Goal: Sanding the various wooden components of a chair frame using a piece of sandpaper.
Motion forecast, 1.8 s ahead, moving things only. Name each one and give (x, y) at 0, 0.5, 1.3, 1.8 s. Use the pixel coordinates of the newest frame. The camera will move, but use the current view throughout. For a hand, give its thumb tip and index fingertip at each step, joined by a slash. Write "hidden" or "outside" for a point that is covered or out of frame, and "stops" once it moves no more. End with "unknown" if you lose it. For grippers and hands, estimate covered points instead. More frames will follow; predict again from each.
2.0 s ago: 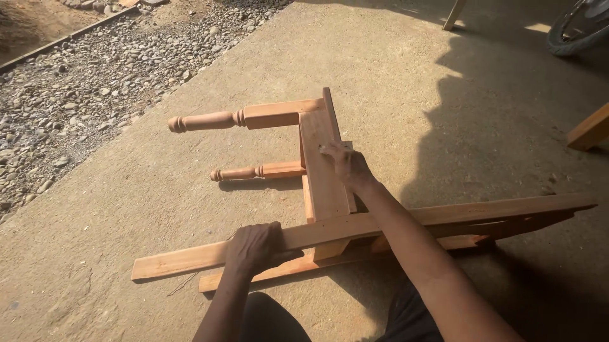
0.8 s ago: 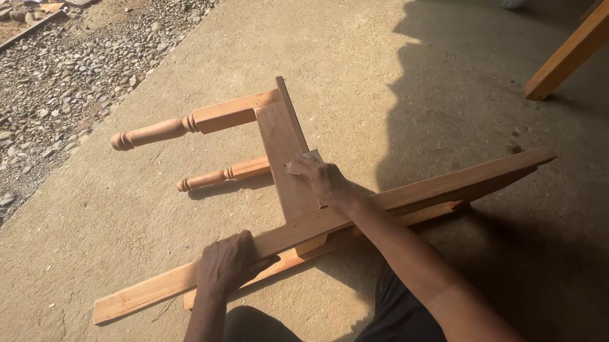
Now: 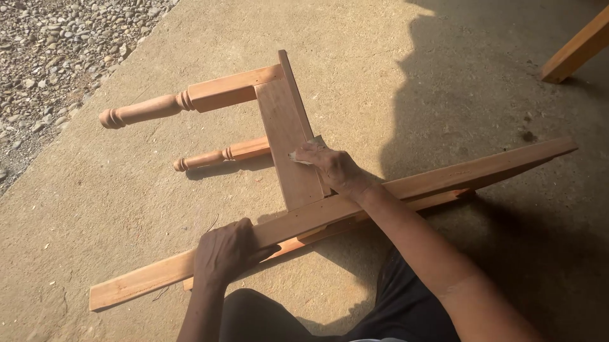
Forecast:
piece of sandpaper: (307, 150) (309, 149) (318, 176) (294, 108)
right hand: (311, 162)/(298, 153) (308, 160)/(296, 151) (317, 182)/(303, 177) (295, 122)/(283, 111)

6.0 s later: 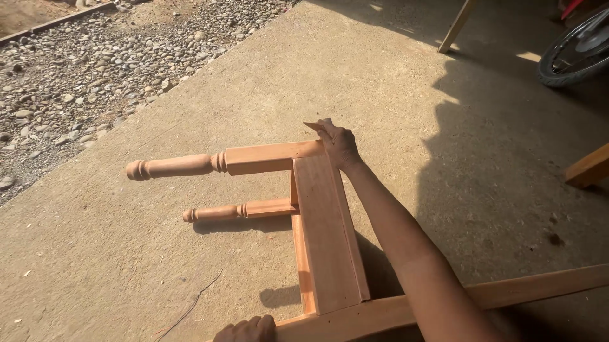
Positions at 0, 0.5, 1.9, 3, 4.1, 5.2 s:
piece of sandpaper: (316, 127) (343, 226) (372, 341) outside (290, 326) (308, 268)
left hand: (275, 328)/(260, 335) outside outside outside outside/(284, 319) (322, 294)/(319, 262)
right hand: (318, 129)/(313, 121) (344, 241)/(334, 225) outside outside (386, 296)/(380, 287) (372, 283)/(379, 290)

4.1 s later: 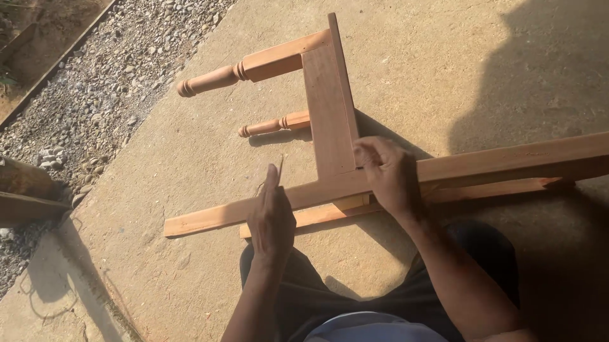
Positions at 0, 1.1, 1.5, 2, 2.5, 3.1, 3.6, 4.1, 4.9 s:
piece of sandpaper: (279, 171) (315, 146) (316, 143) (315, 144) (312, 127) (306, 109) (306, 100) (302, 80) (303, 106)
left hand: (282, 187)/(277, 168) (328, 168)/(324, 142) (324, 157)/(322, 137) (321, 162)/(321, 141) (321, 142)/(320, 127) (313, 122)/(314, 105) (312, 116)/(308, 92) (312, 88)/(309, 76) (305, 101)/(314, 115)
right hand: (357, 149)/(358, 146) (369, 155)/(379, 163) (368, 151)/(378, 163) (368, 157)/(377, 162) (369, 157)/(377, 164) (365, 147)/(378, 159) (365, 154)/(377, 166) (362, 146)/(372, 145) (364, 149)/(376, 161)

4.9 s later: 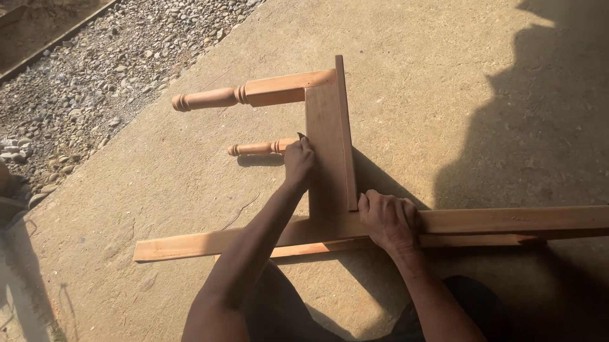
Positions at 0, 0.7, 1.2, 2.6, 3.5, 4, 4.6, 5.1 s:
piece of sandpaper: (302, 140) (306, 174) (309, 150) (309, 205) (320, 166) (319, 164) (320, 178) (319, 182)
left hand: (305, 135)/(311, 150) (310, 164)/(309, 181) (319, 162)/(318, 149) (323, 224)/(333, 200) (336, 189)/(343, 163) (334, 183)/(342, 163) (336, 198)/(342, 173) (330, 214)/(341, 186)

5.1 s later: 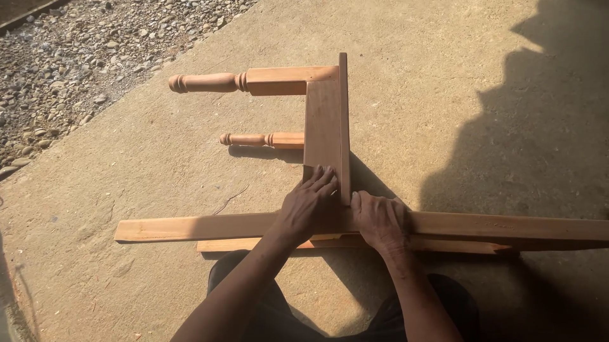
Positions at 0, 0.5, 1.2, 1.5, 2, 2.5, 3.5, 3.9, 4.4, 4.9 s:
piece of sandpaper: (314, 173) (309, 198) (317, 175) (314, 190) (317, 121) (314, 85) (315, 78) (317, 64) (317, 69) (312, 102)
left hand: (322, 205)/(335, 178) (315, 223)/(329, 199) (322, 200)/(337, 172) (319, 217)/(334, 189) (327, 147)/(334, 124) (328, 105)/(334, 87) (325, 98)/(333, 79) (330, 84)/(335, 63) (331, 89)/(335, 70) (328, 120)/(331, 100)
right hand: (355, 192)/(360, 209) (357, 191)/(361, 207) (355, 193)/(360, 210) (355, 191)/(361, 208) (353, 195)/(359, 211) (351, 198)/(360, 196) (352, 199)/(362, 192) (352, 201)/(360, 198) (353, 199)/(358, 207) (352, 196)/(357, 210)

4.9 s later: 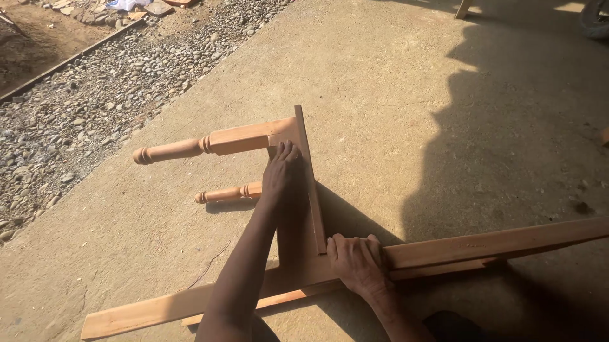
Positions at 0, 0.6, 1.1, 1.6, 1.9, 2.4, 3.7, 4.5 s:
piece of sandpaper: (278, 152) (272, 187) (263, 151) (261, 167) (266, 149) (262, 173) (278, 140) (281, 116)
left hand: (296, 166)/(295, 147) (289, 201)/(289, 179) (286, 158)/(282, 144) (276, 163)/(274, 153) (276, 148)/(276, 146) (281, 175)/(279, 172) (288, 156)/(293, 137) (294, 133)/(298, 116)
right hand: (329, 240)/(337, 253) (330, 240)/(338, 256) (329, 241)/(339, 255) (329, 238)/(339, 253) (327, 240)/(337, 249) (325, 238)/(331, 228) (313, 263)/(333, 240) (319, 267)/(338, 241)

